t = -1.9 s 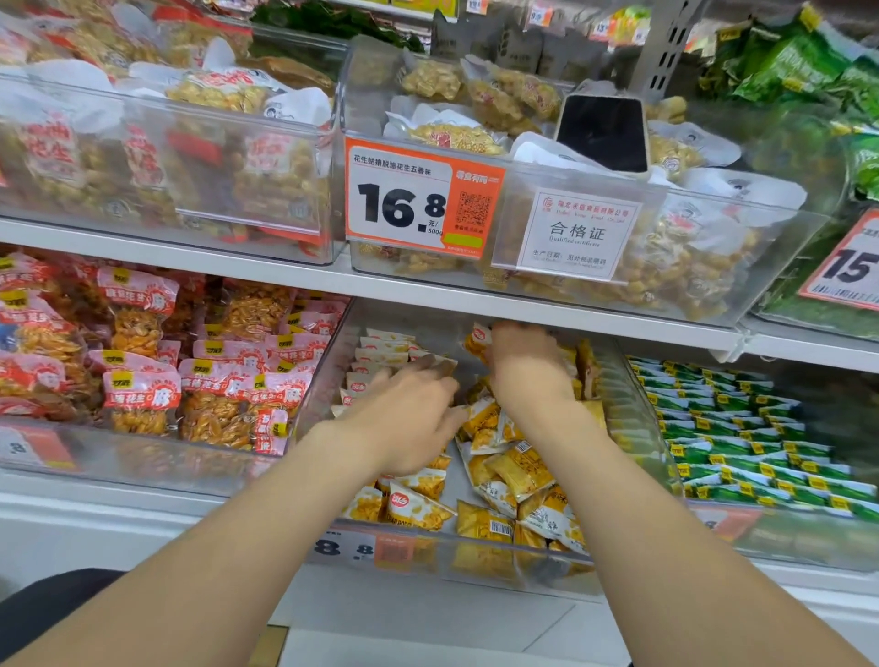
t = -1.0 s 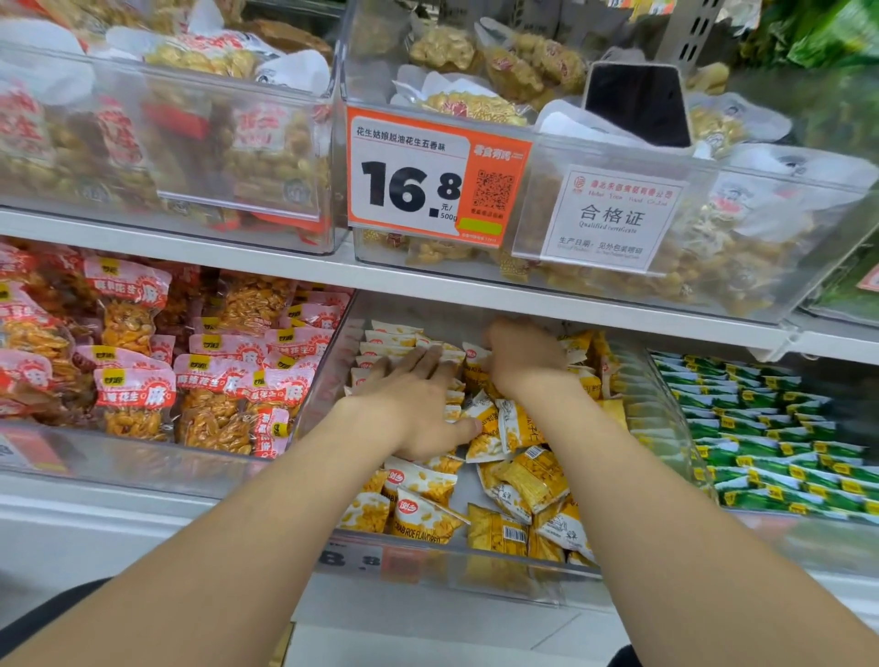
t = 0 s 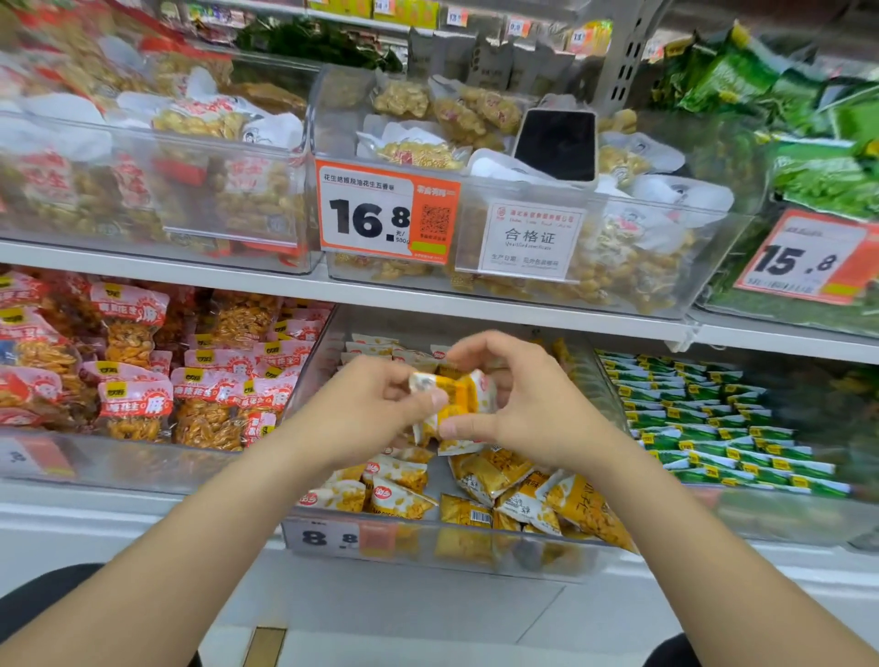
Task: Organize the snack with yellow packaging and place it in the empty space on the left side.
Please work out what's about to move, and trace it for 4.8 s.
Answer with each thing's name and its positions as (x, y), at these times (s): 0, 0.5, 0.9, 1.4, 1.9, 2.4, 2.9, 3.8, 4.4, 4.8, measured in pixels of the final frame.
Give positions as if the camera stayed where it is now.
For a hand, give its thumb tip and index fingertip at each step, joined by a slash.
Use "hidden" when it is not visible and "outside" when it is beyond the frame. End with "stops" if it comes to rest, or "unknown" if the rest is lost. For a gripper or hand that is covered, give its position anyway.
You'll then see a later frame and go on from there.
yellow and white snack packet: (453, 399) (414, 385) (398, 377) (403, 373) (425, 386) (444, 357) (449, 377) stops
left hand: (447, 392)/(450, 399) (434, 397)/(426, 389) (407, 383)/(385, 368) (408, 389)/(391, 398) (421, 389)/(406, 382) (434, 409)/(419, 394) (432, 414)/(415, 379) (451, 426)/(445, 409) (466, 445)/(460, 431) (480, 474)/(470, 428)
right hand: (440, 428)/(447, 365) (432, 381)/(442, 367) (428, 422)/(447, 392) (458, 437)/(485, 418) (450, 387)/(488, 410) (450, 371)/(454, 346) (472, 384)/(464, 359) (463, 368)/(476, 345) (487, 415)/(493, 374) (522, 387)/(504, 366)

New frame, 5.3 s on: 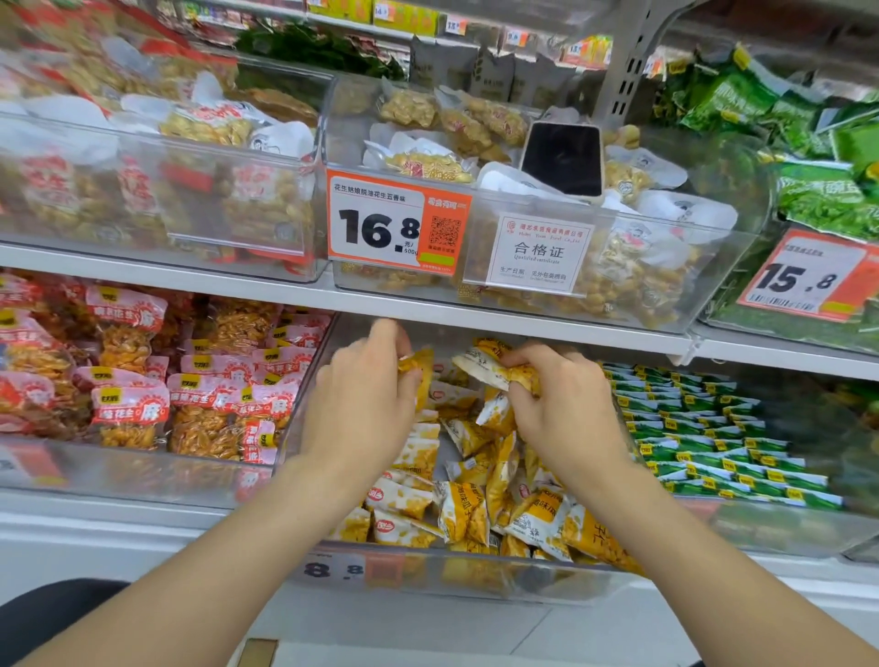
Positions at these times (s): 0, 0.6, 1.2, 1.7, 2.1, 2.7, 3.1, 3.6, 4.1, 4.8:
yellow and white snack packet: (416, 374) (379, 375) (342, 375) stops
yellow and white snack packet: (494, 370) (469, 415) (443, 463) hidden hidden hidden hidden hidden hidden (377, 396)
yellow and white snack packet: hidden hidden hidden hidden hidden hidden (471, 424) (458, 411) (467, 415) (450, 398)
left hand: (415, 365)/(406, 353) (351, 429)/(421, 362) (446, 491)/(420, 415) (376, 413)/(410, 351) (407, 422)/(425, 399) (407, 399)/(414, 388) (442, 420)/(437, 417) (469, 384)/(458, 402) (446, 404)/(447, 399) (445, 455)/(421, 454)
right hand: (513, 383)/(503, 359) (395, 408)/(374, 383) (441, 449)/(459, 415) (513, 398)/(510, 365) (519, 391)/(517, 361) (464, 399)/(473, 367) (474, 419)/(488, 384) (460, 404)/(481, 381) (475, 397)/(468, 390) (453, 417)/(455, 384)

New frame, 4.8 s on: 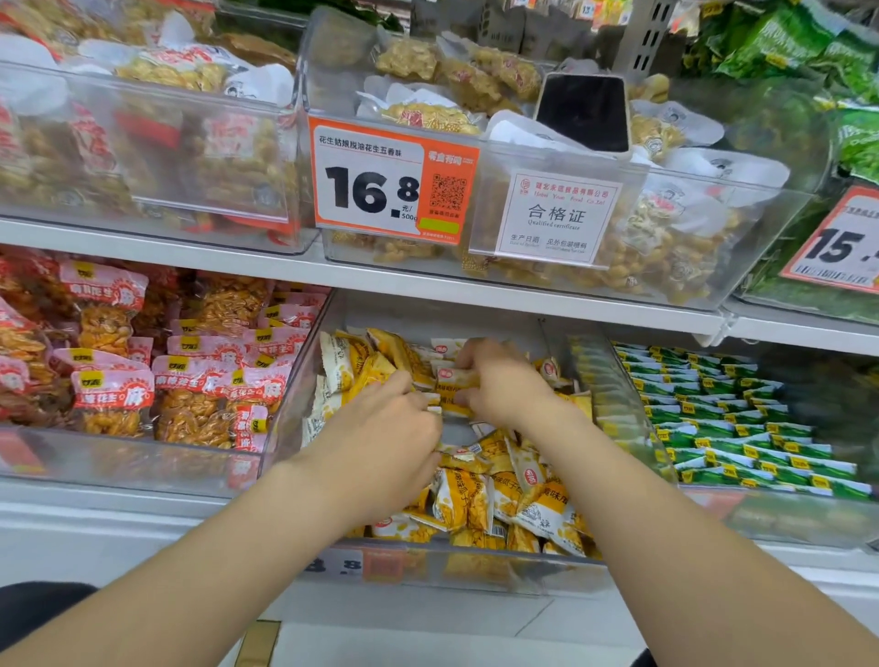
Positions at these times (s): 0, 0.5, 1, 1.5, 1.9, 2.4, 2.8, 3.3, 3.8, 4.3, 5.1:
yellow and white snack packet: hidden (447, 419) (483, 407) (470, 385) (459, 420) (460, 416) (456, 413) hidden hidden hidden hidden
yellow and white snack packet: hidden hidden hidden hidden (481, 456) (481, 456) (481, 454) (484, 423) (481, 392) (463, 376) (407, 368)
left hand: (450, 442)/(423, 441) (436, 426)/(426, 429) (500, 465)/(486, 396) (467, 408)/(454, 357) (439, 456)/(416, 477) (449, 488)/(427, 469) (449, 484)/(449, 451) (445, 482)/(419, 467) (465, 386)/(467, 385) (466, 387)/(458, 374) (400, 373)/(398, 362)
right hand: (457, 401)/(459, 366) (439, 419)/(462, 416) (496, 389)/(493, 373) (466, 394)/(468, 384) (465, 428)/(468, 407) (474, 432)/(506, 397) (480, 473)/(477, 428) (503, 423)/(518, 427) (492, 373)/(469, 395) (477, 389)/(471, 378) (462, 462)/(476, 435)

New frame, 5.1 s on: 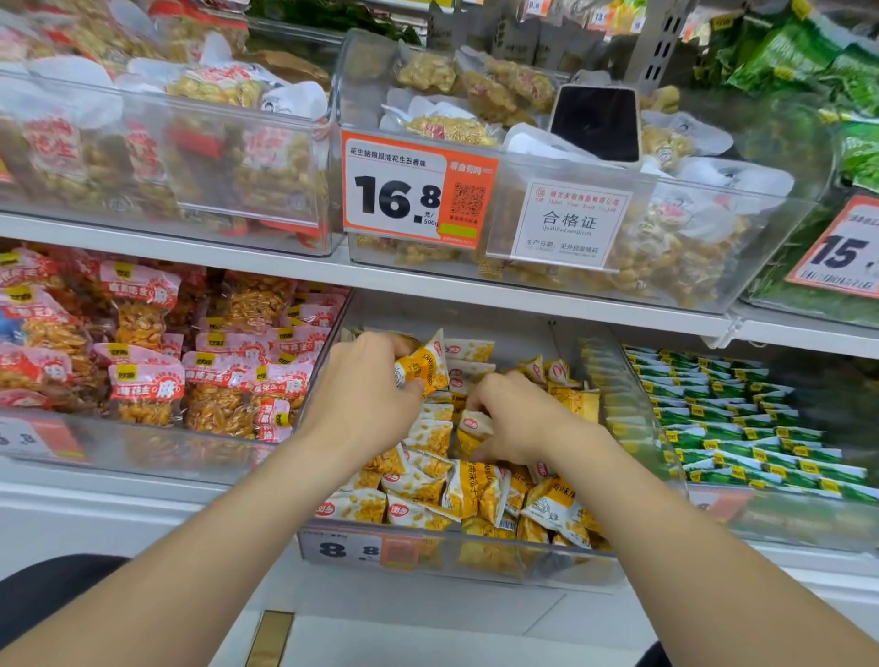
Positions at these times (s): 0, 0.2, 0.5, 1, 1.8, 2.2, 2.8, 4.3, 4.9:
yellow and white snack packet: (423, 366) (426, 368) (426, 368) (481, 386) (476, 430) (472, 430) hidden hidden hidden
yellow and white snack packet: (474, 432) (466, 411) (468, 414) (471, 409) (476, 400) (476, 400) hidden hidden hidden
yellow and white snack packet: (467, 488) (467, 488) (467, 488) (467, 488) (467, 488) (469, 487) (487, 415) (487, 449) hidden
left hand: (417, 370)/(415, 360) (421, 377)/(419, 363) (423, 376)/(417, 356) (459, 409)/(446, 373) (442, 456)/(431, 440) (440, 453)/(439, 435) (488, 425)/(453, 395) (450, 444)/(466, 446) (493, 506)/(509, 489)
right hand: (474, 458)/(488, 432) (477, 428)/(462, 390) (473, 431)/(486, 373) (482, 385)/(486, 369) (474, 428)/(515, 392) (474, 518)/(491, 469) (514, 437)/(497, 378) (533, 516)/(544, 476) (555, 511)/(551, 478)

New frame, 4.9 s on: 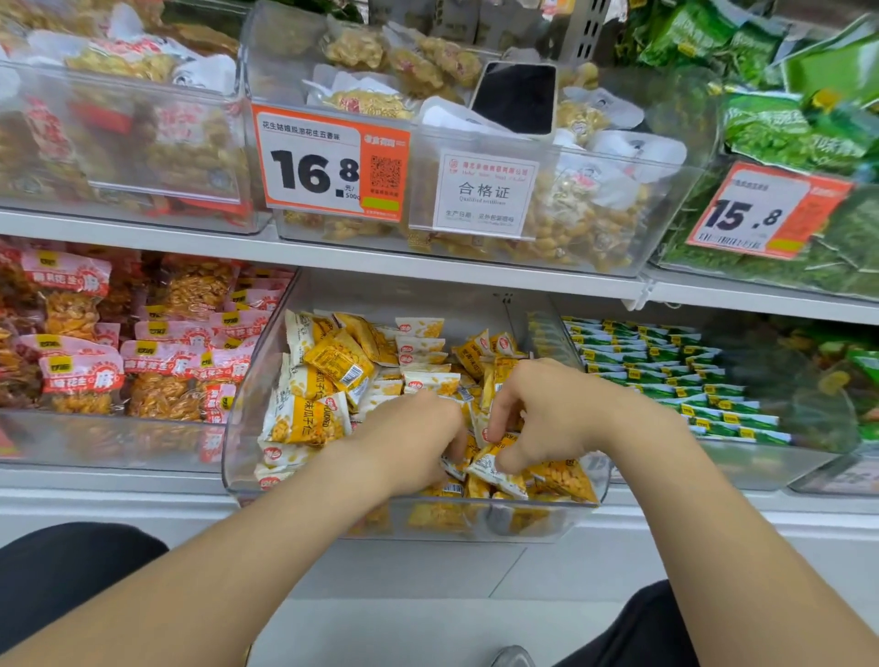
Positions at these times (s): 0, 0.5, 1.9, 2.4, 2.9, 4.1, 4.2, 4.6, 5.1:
yellow and white snack packet: (460, 454) (433, 410) (426, 360) (434, 423) (426, 434) hidden hidden hidden hidden
yellow and white snack packet: (439, 502) (439, 502) (439, 502) (439, 502) (439, 502) (418, 393) (427, 392) (435, 436) (427, 418)
left hand: (440, 472)/(456, 455) (424, 382)/(418, 389) (429, 391)/(419, 372) (382, 402)/(392, 388) (382, 422)/(395, 412) (426, 405)/(411, 400) (432, 415)/(415, 404) (392, 413)/(394, 403) (400, 454)/(390, 442)
right hand: (493, 469)/(490, 441) (461, 462)/(486, 426) (445, 352)/(450, 342) (443, 423)/(454, 421) (436, 438)/(452, 396) (437, 394)/(429, 391) (434, 398)/(431, 394) (433, 442)/(452, 432) (426, 445)/(461, 407)

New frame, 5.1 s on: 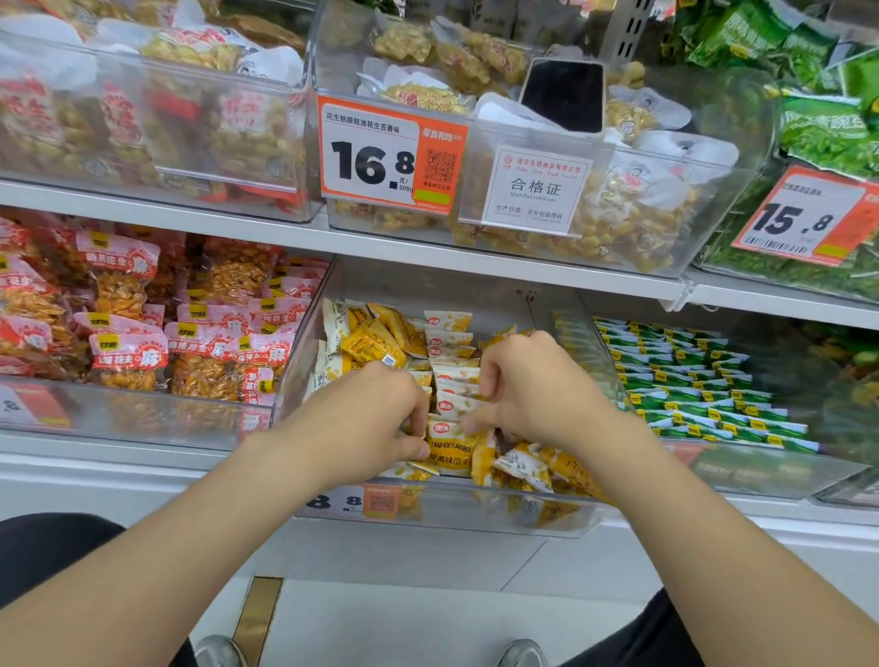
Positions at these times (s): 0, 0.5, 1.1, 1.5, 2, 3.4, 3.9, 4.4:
yellow and white snack packet: (483, 459) (487, 464) (489, 462) (504, 414) (482, 455) (473, 389) (452, 452) (456, 455)
left hand: (434, 443)/(423, 431) (453, 424)/(452, 419) (448, 410)/(451, 417) (461, 392)/(475, 384) (454, 422)/(464, 408) (471, 425)/(447, 385) (410, 438)/(420, 427) (429, 434)/(437, 418)
right hand: (459, 436)/(493, 400) (513, 459)/(512, 445) (503, 432)/(508, 440) (505, 360)/(525, 374) (489, 453)/(480, 421) (471, 398)/(470, 393) (441, 465)/(453, 436) (492, 485)/(509, 448)

